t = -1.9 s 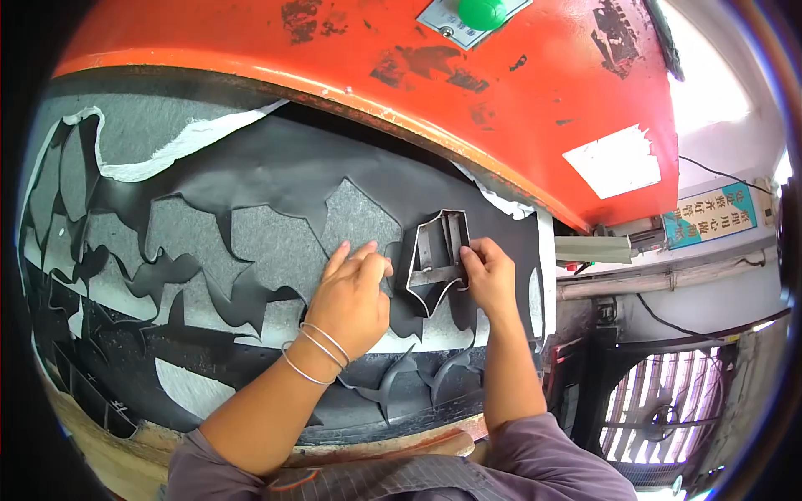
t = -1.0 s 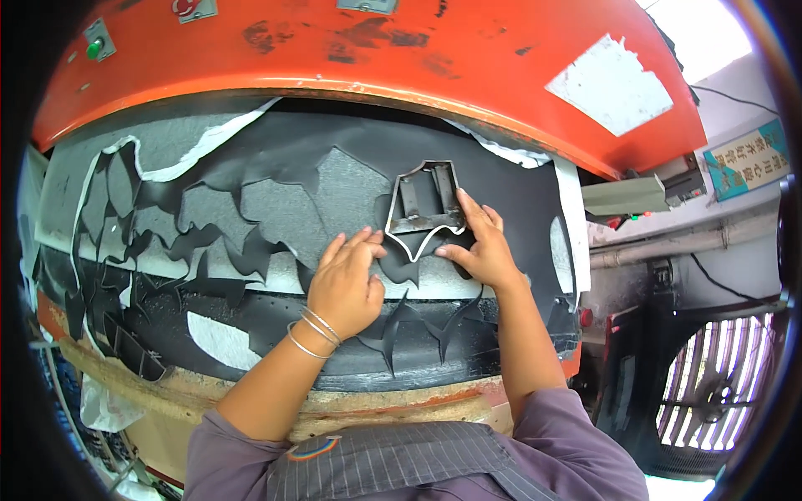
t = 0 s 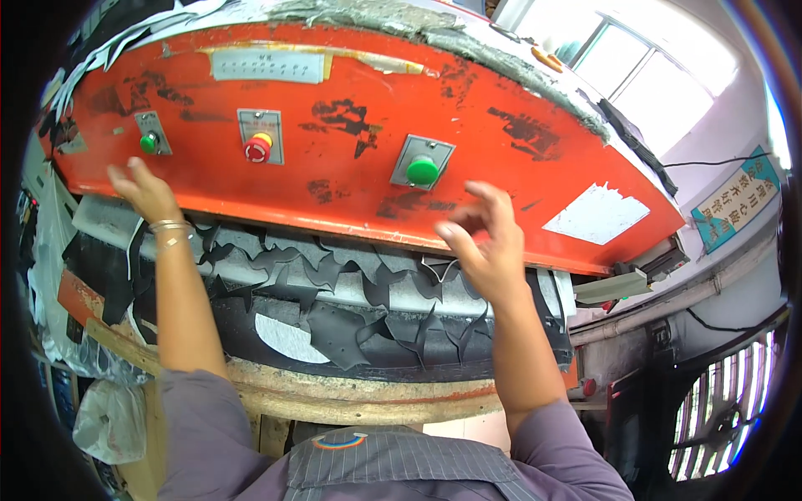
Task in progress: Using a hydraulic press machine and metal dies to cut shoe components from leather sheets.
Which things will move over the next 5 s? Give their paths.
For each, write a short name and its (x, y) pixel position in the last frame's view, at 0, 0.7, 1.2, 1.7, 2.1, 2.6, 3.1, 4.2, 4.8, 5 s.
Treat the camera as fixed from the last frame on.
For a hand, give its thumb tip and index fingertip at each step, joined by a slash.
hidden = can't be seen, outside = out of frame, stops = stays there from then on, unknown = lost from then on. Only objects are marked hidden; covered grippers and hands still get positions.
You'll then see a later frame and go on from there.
shield-shaped metal cutting die: (439, 266) (439, 266) (439, 266) (517, 244) (476, 324) (485, 273) (489, 255) stops
sliding press table with wooden handle: (332, 344) (333, 324) (372, 353) stops
cut leather piece, pale backing: hidden hidden hidden (515, 239) (473, 291) (400, 369) stops
left hand: (141, 152)/(123, 158) (374, 395)/(366, 385) (401, 346)/(398, 324) (425, 287)/(419, 262) (495, 326)/(476, 308) (411, 384)/(387, 350) (449, 300)/(442, 269) (446, 269)/(448, 235) (443, 268)/(446, 236) (411, 250)/(409, 217)
right hand: (436, 228)/(467, 189) (409, 405)/(411, 384) (431, 321)/(437, 296) (537, 239)/(518, 221) (488, 361)/(478, 315) (471, 304)/(474, 274) (497, 273)/(506, 241) (504, 274)/(506, 243) unknown

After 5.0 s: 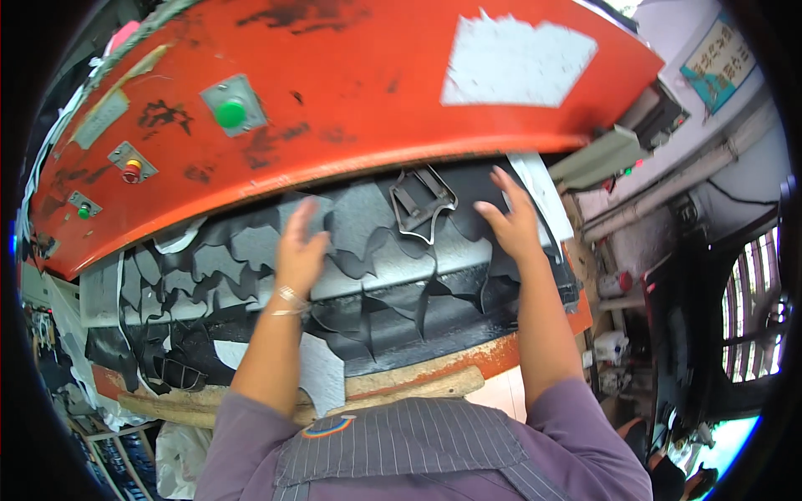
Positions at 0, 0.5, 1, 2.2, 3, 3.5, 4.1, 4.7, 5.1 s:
shield-shaped metal cutting die: (422, 200) hidden hidden (491, 208) (478, 181) (480, 179) (489, 176) (487, 184) hidden
sliding press table with wooden handle: (338, 338) (338, 338) (309, 271) (382, 346) stops
cut leather piece, pale backing: hidden hidden hidden (433, 216) (384, 321) stops
left hand: (320, 237)/(307, 199) (60, 226)/(55, 258) (319, 342)/(315, 327) (411, 227)/(391, 197) (446, 241)/(419, 213) (455, 223)/(426, 186) (466, 228)/(444, 190) (419, 225)/(388, 185) (115, 262)/(99, 279)
right hand: (477, 206)/(497, 172) (189, 159)/(209, 125) (348, 338)/(348, 317) (496, 215)/(472, 195) (510, 209)/(483, 195) (511, 189)/(505, 159) (507, 189)/(503, 157) (541, 185)/(550, 157) (358, 269)/(377, 218)

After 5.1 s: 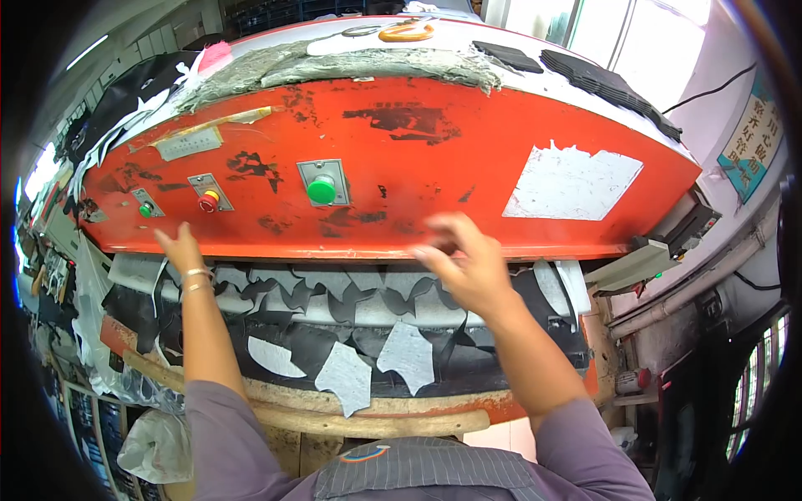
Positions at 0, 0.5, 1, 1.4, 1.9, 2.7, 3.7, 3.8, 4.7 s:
shield-shaped metal cutting die: hidden hidden hidden (505, 237) (581, 281) (455, 400) (457, 376) stops
black leather sheet: (345, 301) (345, 301) (345, 301) (345, 301) (345, 301) (345, 301) (363, 276) (374, 270) (387, 264)
sliding press table with wooden handle: (345, 357) (345, 357) (371, 320) (330, 374) stops
black cut leather piece: hidden hidden hidden hidden (568, 273) hidden (319, 373) stops
left hand: (180, 219)/(155, 227) (236, 316)/(239, 308) (412, 379)/(405, 373) (485, 318)/(480, 309) (515, 312)/(507, 284) (473, 422)/(449, 386) (250, 252)/(256, 237) (256, 250)/(265, 235) (302, 313)/(307, 283)
right hand: (413, 255)/(430, 227) (385, 361)/(405, 336) (431, 385)/(429, 373) (489, 240)/(517, 232) (598, 269)/(579, 265) (487, 438)/(462, 393) (495, 279)/(511, 265) (517, 274)/(539, 263) (531, 319)/(538, 308)

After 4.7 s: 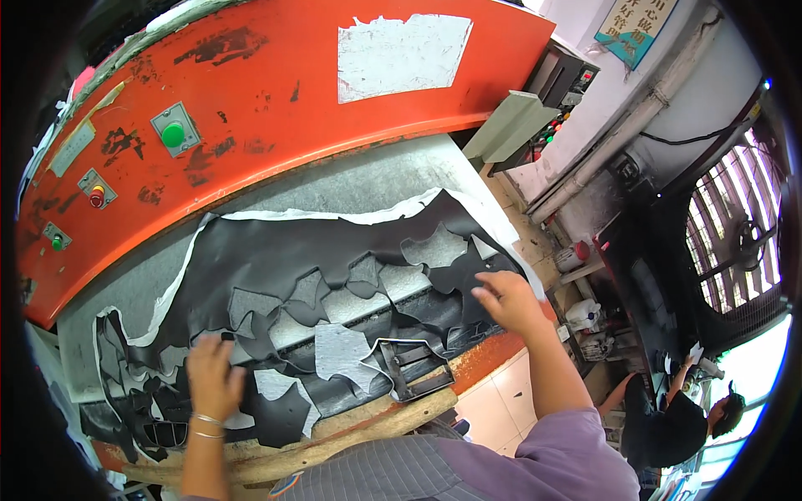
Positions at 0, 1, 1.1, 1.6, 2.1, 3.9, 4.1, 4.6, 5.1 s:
shield-shaped metal cutting die: (411, 368) (411, 368) (411, 368) (429, 374) (434, 406) (192, 297) (205, 310) (225, 311) (223, 311)
black leather sheet: (294, 282) (296, 284) (291, 278) (250, 321) (247, 333) stops
left hand: (237, 376)/(225, 345) (413, 346)/(405, 338) (404, 363)/(399, 350) (182, 346)/(180, 335) (187, 356)/(186, 341) (180, 348)/(155, 308) (192, 353)/(171, 316) (182, 332)/(179, 303) (184, 432)/(167, 407)
right hand: (477, 294)/(481, 276) (458, 212)/(471, 198) (466, 220)/(481, 195) (429, 420)/(420, 359) (445, 459)/(421, 390) (214, 334)/(196, 295) (225, 335)/(206, 299) (236, 342)/(221, 296) (237, 341)/(222, 297)

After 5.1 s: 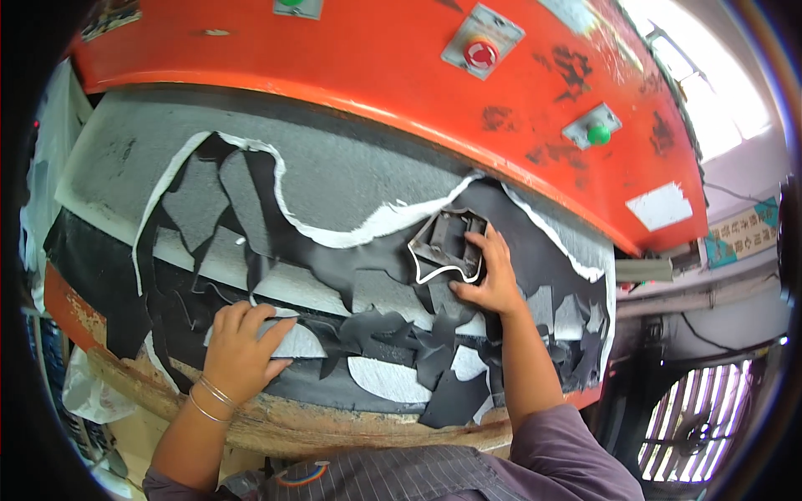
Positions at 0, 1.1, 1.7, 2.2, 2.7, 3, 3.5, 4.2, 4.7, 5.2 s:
shield-shaped metal cutting die: (447, 248) (440, 244) (440, 244) (440, 244) (474, 220) (474, 224) (515, 212) (500, 210) (502, 217) (490, 216)
sliding press table with wooden handle: (351, 369) (351, 369) (352, 332) (361, 348) stops
black cut leather piece: hidden hidden hidden hidden (444, 227) (444, 227) (455, 232) (267, 195) (325, 316) (325, 316)
pale half-oval leather piece: (288, 339) (263, 373) stops
left hand: (284, 371)/(288, 328) (134, 107)/(145, 129) (381, 462)/(374, 450) (394, 382)/(389, 368) (377, 275)/(386, 251) (379, 276)/(387, 252) (435, 246)/(413, 213) (276, 210)/(276, 220) (360, 279)/(336, 245) (479, 275)/(478, 244)
right hand: (454, 289)/(469, 237) (669, 233)/(701, 227) (391, 456)/(396, 439) (414, 343)/(436, 312) (465, 246)/(475, 229) (495, 246)/(493, 211) (505, 243)/(506, 221) (486, 241)/(488, 221) (516, 253)/(527, 221) (513, 242)/(518, 221)

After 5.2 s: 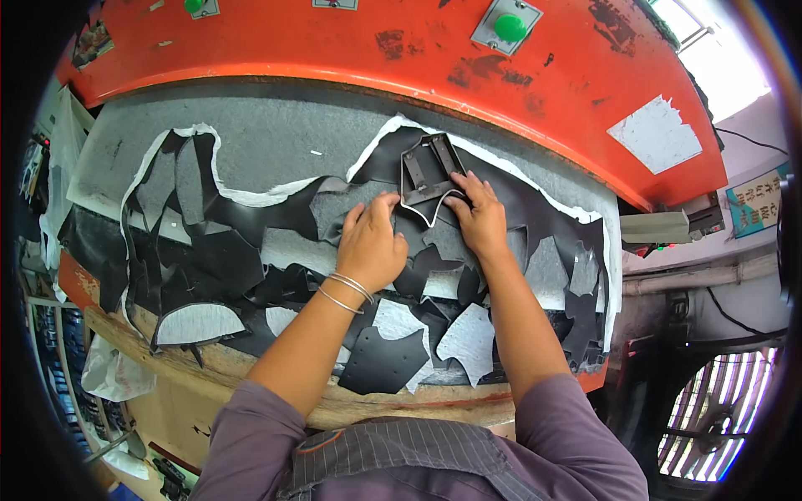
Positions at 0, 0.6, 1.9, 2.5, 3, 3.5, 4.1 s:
shield-shaped metal cutting die: (431, 177) (433, 181) hidden (438, 172) (559, 192) (511, 190) (502, 178)
sliding press table with wooden handle: (345, 344) (345, 344) (336, 328) (364, 336) stops
black cut leather piece: hidden hidden hidden hidden (445, 168) (451, 200) (340, 212)
left hand: (397, 236)/(391, 202) (393, 243)/(390, 211) (348, 425)/(340, 417) (375, 202)/(378, 178) (366, 193)/(370, 168) (436, 194)/(410, 181) (253, 198)/(228, 165)
right hand: (447, 200)/(455, 177) (448, 204)/(456, 181) (397, 420)/(403, 403) (384, 210)/(409, 183) (573, 208)/(552, 172) (520, 231)/(496, 209) (486, 220)/(475, 193)

